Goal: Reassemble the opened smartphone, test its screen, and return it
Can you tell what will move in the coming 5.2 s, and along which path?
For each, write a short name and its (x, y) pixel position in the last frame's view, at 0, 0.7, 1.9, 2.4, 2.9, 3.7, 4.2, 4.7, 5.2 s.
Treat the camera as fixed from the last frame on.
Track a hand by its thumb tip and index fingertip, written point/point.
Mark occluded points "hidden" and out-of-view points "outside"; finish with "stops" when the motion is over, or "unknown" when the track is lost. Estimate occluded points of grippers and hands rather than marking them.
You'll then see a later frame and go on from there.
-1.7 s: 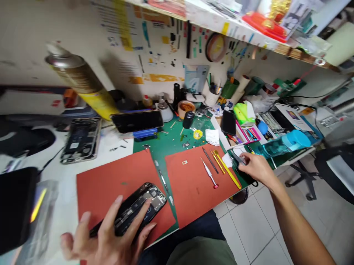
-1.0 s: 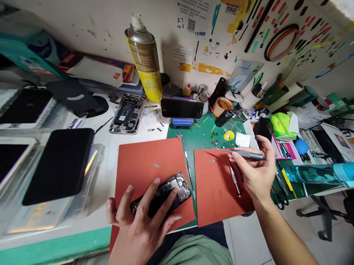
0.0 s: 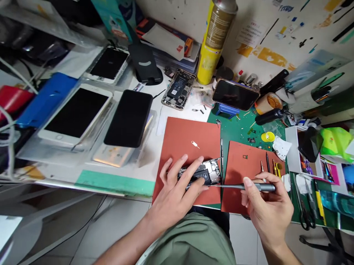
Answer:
dark gray screwdriver: (252, 187) (244, 188) (245, 188) (244, 188) (244, 188) (245, 189) (250, 178) (248, 176) (247, 177)
left hand: (204, 186)/(202, 183) (202, 184)/(197, 187) (202, 185)/(199, 187) (202, 184)/(200, 187) (201, 184)/(199, 187) (205, 186)/(200, 185) (207, 188)/(203, 183) (210, 188)/(209, 175) (211, 189)/(210, 174)
right hand: (246, 181)/(257, 179) (234, 182)/(247, 180) (233, 183)/(245, 180) (233, 183)/(245, 180) (233, 183)/(244, 179) (234, 185)/(246, 181) (241, 175)/(254, 172) (240, 173)/(252, 171) (238, 174)/(252, 171)

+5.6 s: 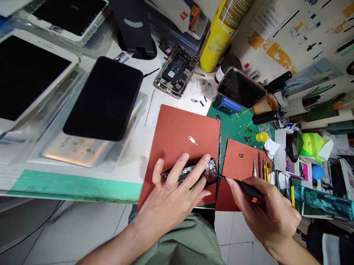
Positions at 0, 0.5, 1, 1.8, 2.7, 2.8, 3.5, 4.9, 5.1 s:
dark gray screwdriver: (243, 187) (238, 187) (238, 184) (238, 187) (280, 188) (272, 184) (258, 165) stops
silver screwdriver with red cap: (254, 170) (254, 170) (254, 170) (254, 170) (254, 170) (254, 170) (261, 178) (238, 168) (236, 169)
left hand: (208, 190)/(204, 176) (207, 191)/(204, 176) (208, 192)/(203, 178) (208, 190)/(205, 176) (205, 189)/(217, 176) (202, 184)/(217, 175) (204, 189)/(211, 175) (209, 191)/(208, 173) (209, 191)/(207, 174)
right hand: (233, 180)/(243, 183) (232, 186)/(234, 184) (231, 185)/(229, 181) (231, 182)/(229, 185) (279, 187)/(281, 187) (273, 184)/(272, 184) (262, 192)/(259, 187) (234, 167)/(237, 162) (230, 168)/(230, 165)

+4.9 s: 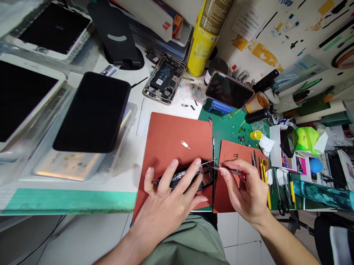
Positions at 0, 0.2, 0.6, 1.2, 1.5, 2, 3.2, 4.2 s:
opened smartphone: (185, 179) (186, 179) (185, 178) (186, 178) (185, 178) (186, 177) (184, 178) (195, 179)
silver screwdriver with red cap: (228, 170) (226, 172) (220, 169) (221, 169) (228, 180) (224, 177) (216, 176) (250, 173)
right hand: (225, 169)/(226, 164) (221, 170)/(220, 168) (217, 170)/(214, 170) (218, 169)/(216, 170) (225, 178)/(224, 177) (219, 175)/(217, 176) (214, 179)/(212, 183) (223, 167)/(215, 158)

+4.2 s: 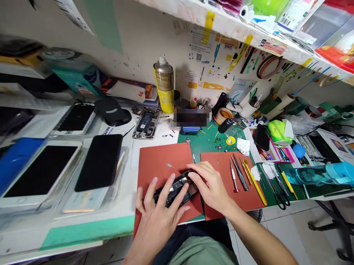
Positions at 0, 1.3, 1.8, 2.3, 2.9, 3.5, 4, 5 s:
opened smartphone: (176, 190) (170, 198) (169, 200) (169, 200) (166, 203) (166, 201) (165, 202) (171, 199)
small metal cover plate: (188, 141) (187, 140) (199, 153) (187, 198) (169, 200) (167, 199) stops
left hand: (185, 202)/(188, 186) (145, 203)/(157, 191) (145, 203)/(155, 191) (145, 205)/(153, 196) (148, 208)/(161, 205) (151, 208)/(162, 198) (148, 208)/(162, 202) (151, 208)/(166, 200)
right hand: (193, 174)/(186, 169) (187, 139)/(187, 141) (199, 153)/(201, 152) (188, 200)/(191, 195) (169, 195)/(173, 193) (169, 195)/(175, 188) (171, 190)/(176, 193) (175, 203)/(166, 199)

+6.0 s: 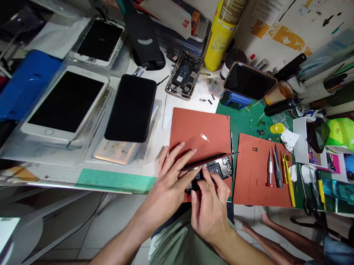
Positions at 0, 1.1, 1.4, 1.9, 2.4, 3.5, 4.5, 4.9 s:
silver screwdriver with red cap: (270, 169) (270, 169) (270, 169) (270, 169) (270, 169) (284, 146) (282, 162) (232, 177)
left hand: (184, 174)/(202, 169) (183, 175)/(202, 170) (182, 173)/(204, 168) (181, 171)/(206, 167) (186, 173)/(207, 168) (185, 174)/(207, 168) (189, 176)/(202, 173) (202, 180)/(205, 174)
right hand: (197, 191)/(196, 181) (196, 192)/(195, 181) (199, 193)/(198, 179) (269, 189)/(266, 183) (269, 171)/(263, 169) (291, 144)/(300, 139) (276, 158)/(292, 151) (231, 175)/(241, 166)

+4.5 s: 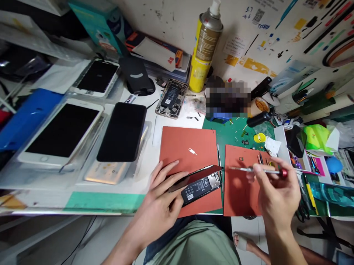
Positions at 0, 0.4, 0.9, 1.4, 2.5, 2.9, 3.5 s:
silver screwdriver with red cap: (260, 170) (218, 188) (216, 188) (217, 192) stops
left hand: (177, 191)/(190, 187) (190, 194)/(193, 187) (186, 191)/(191, 191) (184, 191)/(190, 191) (184, 193)/(188, 200) stops
right hand: (252, 167)/(267, 159) (215, 187)/(226, 177) (210, 186)/(222, 178) (207, 193)/(223, 183) (204, 193)/(220, 182) stops

